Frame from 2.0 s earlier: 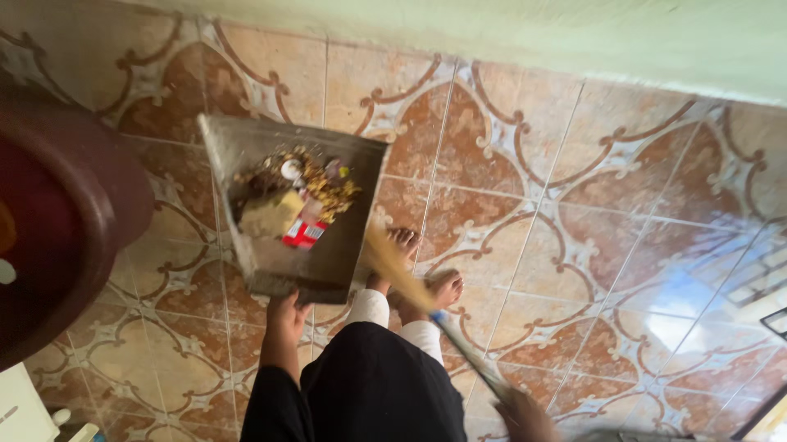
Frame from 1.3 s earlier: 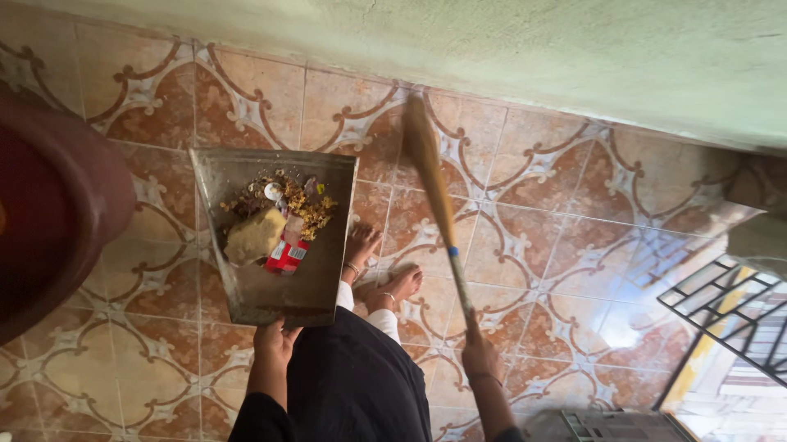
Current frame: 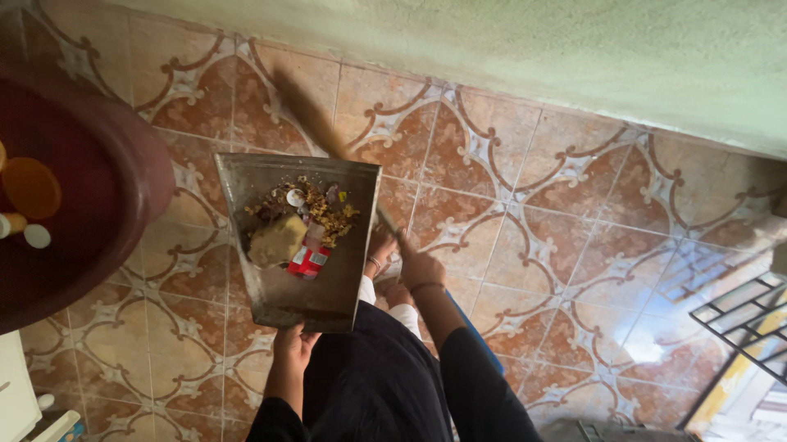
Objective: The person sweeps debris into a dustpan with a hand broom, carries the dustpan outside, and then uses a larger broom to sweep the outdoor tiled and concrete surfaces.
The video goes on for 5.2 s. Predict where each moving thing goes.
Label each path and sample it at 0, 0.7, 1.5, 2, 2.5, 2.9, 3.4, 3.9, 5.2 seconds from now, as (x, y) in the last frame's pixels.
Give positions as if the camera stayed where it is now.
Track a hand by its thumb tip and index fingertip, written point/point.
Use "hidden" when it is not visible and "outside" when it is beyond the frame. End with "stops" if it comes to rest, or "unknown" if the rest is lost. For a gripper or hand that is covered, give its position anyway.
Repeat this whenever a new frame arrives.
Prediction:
metal dustpan: (299, 241) (383, 224) (422, 153) (429, 153) (353, 175) (308, 169) (331, 179) (269, 253) outside
straw broom with blue handle: (387, 223) (526, 270) (536, 277) (541, 307) (544, 284) (444, 260) (481, 271) (412, 252) outside
worn yellow-brown sponge: (277, 241) (368, 213) (429, 139) (434, 145) (350, 165) (304, 157) (306, 176) (239, 232) outside
small white and red bottle cap: (295, 198) (409, 199) (463, 145) hidden hidden hidden hidden hidden hidden
pile of debris with red wrapper: (320, 236) (392, 235) (428, 167) (422, 169) (349, 191) (308, 185) (331, 200) (269, 265) outside
left hand: (303, 315)/(299, 304) (325, 275)/(319, 268) (367, 166)/(364, 161) (375, 166)/(370, 162) (307, 203)/(300, 197) (266, 213)/(258, 206) (297, 243)/(289, 236) (221, 327)/(215, 315) outside/(598, 425)
right hand: (413, 260)/(402, 232) (526, 357)/(539, 336) (523, 354)/(541, 337) (522, 380)/(543, 368) (510, 368)/(531, 355) (477, 351)/(494, 330) (473, 346)/(476, 318) (459, 367)/(455, 338) outside

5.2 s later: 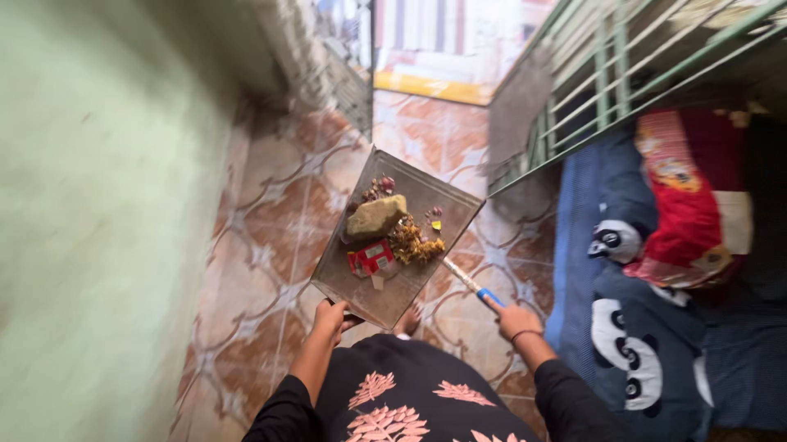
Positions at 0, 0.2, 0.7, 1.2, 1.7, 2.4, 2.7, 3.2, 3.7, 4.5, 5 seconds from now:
metal dustpan: (393, 237) (434, 214) (472, 96) outside outside outside outside outside outside outside outside
straw broom with blue handle: (461, 275) (487, 267) (480, 190) outside outside outside outside outside outside outside outside
worn yellow-brown sponge: (375, 217) (420, 192) (457, 75) outside outside outside outside outside outside outside outside
pile of debris with red wrapper: (393, 252) (432, 226) (466, 109) outside outside outside outside outside outside outside outside
left hand: (348, 305)/(346, 297) (384, 268)/(383, 262) (422, 151)/(422, 149) (424, 36)/(417, 39) outside outside outside outside outside outside outside
right hand: (497, 319)/(481, 295) (498, 311)/(496, 282) (466, 194)/(473, 176) (505, 1)/outside outside outside outside outside outside outside outside

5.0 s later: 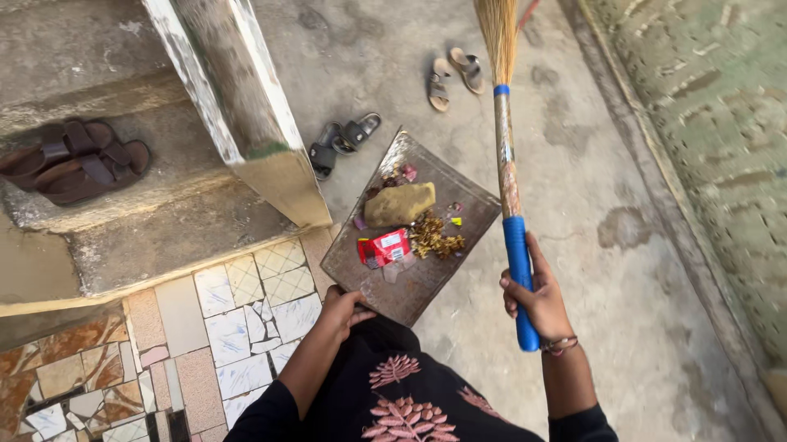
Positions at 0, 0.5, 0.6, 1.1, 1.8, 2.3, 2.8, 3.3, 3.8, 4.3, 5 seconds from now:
metal dustpan: (409, 226) (397, 59) (385, 34) outside outside outside outside outside outside outside outside
straw broom with blue handle: (505, 153) outside outside outside outside outside outside outside outside outside outside
worn yellow-brown sponge: (398, 204) (383, 38) (370, 14) outside outside outside outside outside outside outside outside
pile of debris with red wrapper: (409, 242) (404, 31) outside outside outside outside outside outside outside outside outside
left hand: (362, 294)/(357, 284) (378, 120)/(373, 117) (375, 96)/(369, 94) (351, 5)/(344, 13) outside outside outside outside outside outside outside
right hand: (504, 285)/(529, 234) (474, 32)/outside outside outside outside outside outside outside outside outside outside

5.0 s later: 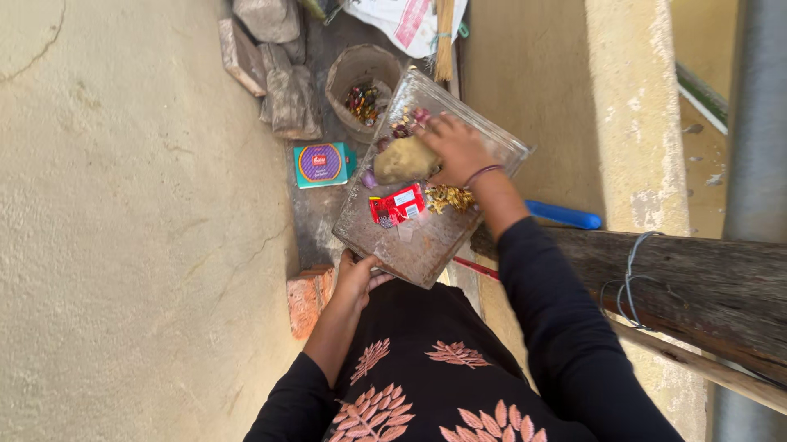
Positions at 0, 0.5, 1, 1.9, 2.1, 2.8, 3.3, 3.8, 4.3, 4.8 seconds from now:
metal dustpan: (428, 178) (429, 176) (431, 178) (416, 172) (410, 171) (386, 172) (355, 150) (345, 115) (353, 93) (366, 69)
worn yellow-brown sponge: (405, 161) (470, 109) (644, 120) stops
small white and red bottle cap: hidden (426, 152) (422, 154) (393, 171) (403, 166) (414, 123) (408, 88) (412, 77) (417, 88) (428, 142)
pile of debris with red wrapper: (422, 201) (429, 192) (429, 192) (395, 193) (394, 191) (380, 175) (338, 124) (342, 18) hidden hidden
left hand: (378, 259)/(363, 243) (377, 254)/(364, 238) (372, 256)/(357, 239) (361, 258)/(345, 241) (359, 258)/(344, 242) (350, 249)/(342, 239) (320, 180)/(327, 182) (313, 117)/(308, 131) (317, 116)/(315, 125) (358, 113)/(358, 125)
right hand: (436, 180)/(419, 128) (475, 145)/(511, 98) (567, 123)/(585, 112) (399, 177)/(407, 170) (407, 171)/(416, 162) (401, 139)/(405, 115) (396, 99)/(401, 81) (398, 85)/(405, 73) (409, 92)/(411, 83) (425, 141)/(424, 134)

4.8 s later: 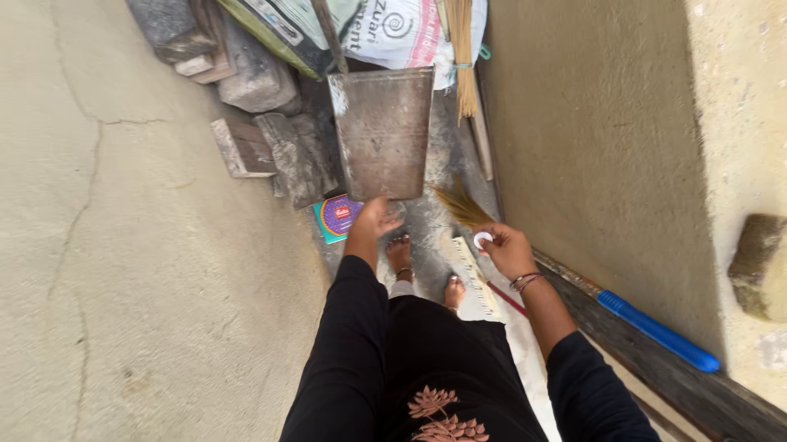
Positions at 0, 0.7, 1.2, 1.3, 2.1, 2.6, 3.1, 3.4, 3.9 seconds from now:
metal dustpan: (382, 133) (368, 140) (368, 140) (368, 140) (368, 140) (368, 140) (368, 140) (368, 140) hidden
straw broom with blue handle: (575, 279) (575, 279) (575, 279) (575, 279) (517, 312) outside outside outside outside
worn yellow-brown sponge: (760, 265) (764, 250) (560, 223) (523, 224) (409, 287) outside outside outside outside
small white and red bottle cap: (482, 241) (544, 228) hidden hidden hidden hidden hidden hidden hidden
left hand: (386, 193)/(387, 198) (545, 207)/(560, 217) (571, 225)/(567, 216) (532, 219)/(527, 210) (397, 288)/(405, 276) outside outside outside outside
right hand: (479, 240)/(475, 230) (704, 253)/outside (557, 273)/(623, 216) (547, 275)/(597, 228) (536, 336)/(514, 317) outside outside outside outside

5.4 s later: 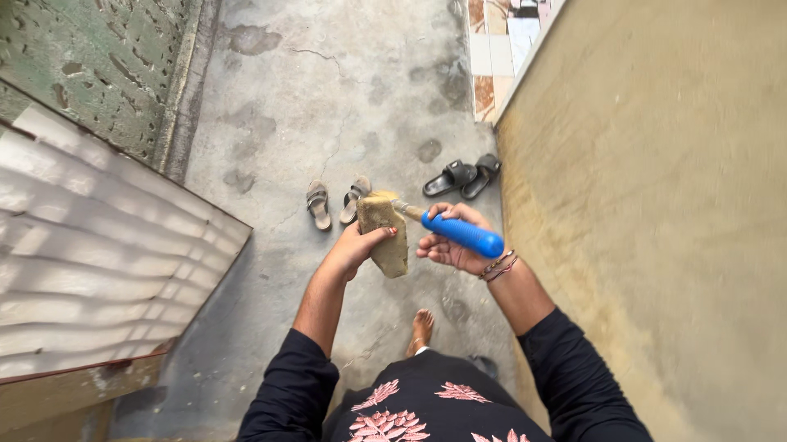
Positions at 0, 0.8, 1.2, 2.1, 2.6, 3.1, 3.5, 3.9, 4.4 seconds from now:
straw broom with blue handle: (430, 221) (382, 18) outside outside outside outside outside outside outside
worn yellow-brown sponge: (384, 235) (341, 41) outside outside outside outside outside outside outside
left hand: (390, 230)/(390, 220) (348, 31)/(351, 35) outside outside outside outside outside outside outside
right hand: (448, 214)/(431, 215) (401, 25)/(394, 27) outside outside outside outside outside outside outside

